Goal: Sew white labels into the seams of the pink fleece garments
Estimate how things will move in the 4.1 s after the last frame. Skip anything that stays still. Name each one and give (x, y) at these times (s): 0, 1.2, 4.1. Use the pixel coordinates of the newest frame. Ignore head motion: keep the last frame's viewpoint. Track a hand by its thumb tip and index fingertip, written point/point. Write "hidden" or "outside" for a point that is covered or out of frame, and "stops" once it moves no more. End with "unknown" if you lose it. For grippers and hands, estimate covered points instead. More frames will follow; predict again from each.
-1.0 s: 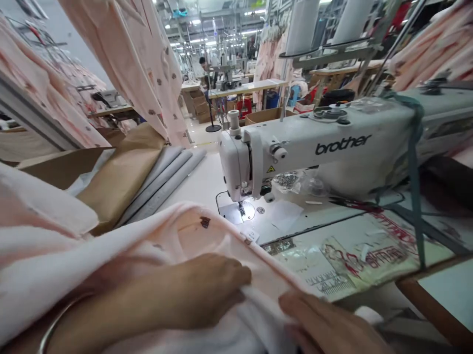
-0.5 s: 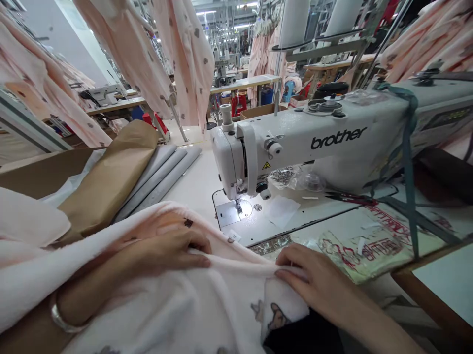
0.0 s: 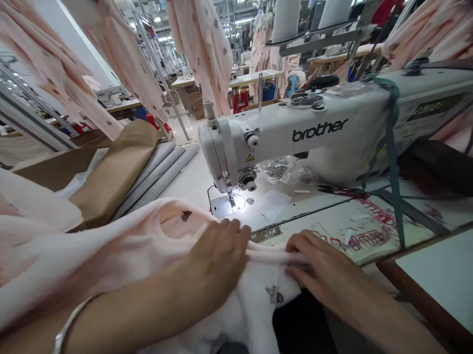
pink fleece garment: (140, 261) (148, 254) (140, 241)
right hand: (296, 261)/(292, 263) (261, 241)/(260, 239) (255, 200)/(248, 195)

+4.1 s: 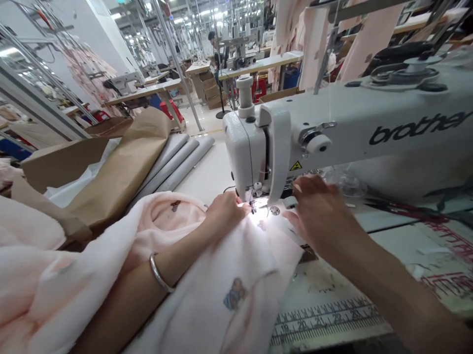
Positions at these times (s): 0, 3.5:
right hand: (286, 215)/(275, 206) (262, 243)/(243, 223)

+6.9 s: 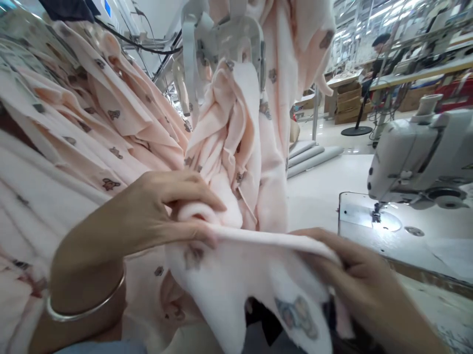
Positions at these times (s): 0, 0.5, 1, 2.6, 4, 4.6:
pink fleece garment: (225, 221) (214, 221) (246, 219) (285, 179) (288, 183) (288, 183)
left hand: (225, 228)/(226, 214) (192, 186)/(210, 176) (251, 206)/(250, 203) (367, 236)/(356, 237) (395, 234)/(381, 242) (390, 233)/(382, 240)
right hand: (289, 255)/(275, 255) (240, 259)/(234, 253) (338, 163)/(341, 167) (438, 276)/(432, 282) (413, 243)/(422, 242) (414, 241)/(409, 236)

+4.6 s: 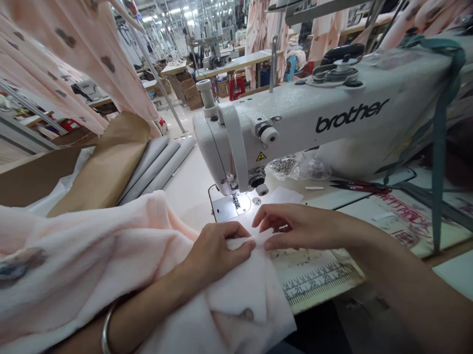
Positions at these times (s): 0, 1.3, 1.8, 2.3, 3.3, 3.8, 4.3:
pink fleece garment: (129, 261) (118, 245) (117, 252) (114, 250) (115, 249) (114, 242) (94, 251)
left hand: (253, 242)/(252, 248) (231, 206)/(222, 211) (229, 203)/(229, 207) stops

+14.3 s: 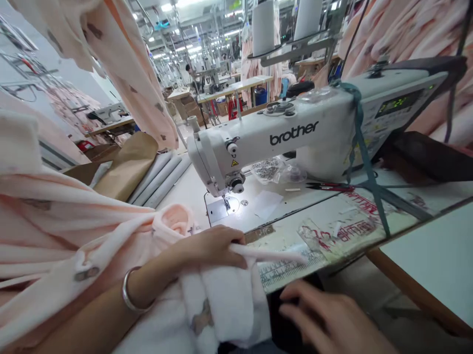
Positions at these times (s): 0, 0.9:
pink fleece garment: (118, 261) (139, 247)
left hand: (247, 267)/(243, 255) (247, 256)/(250, 247)

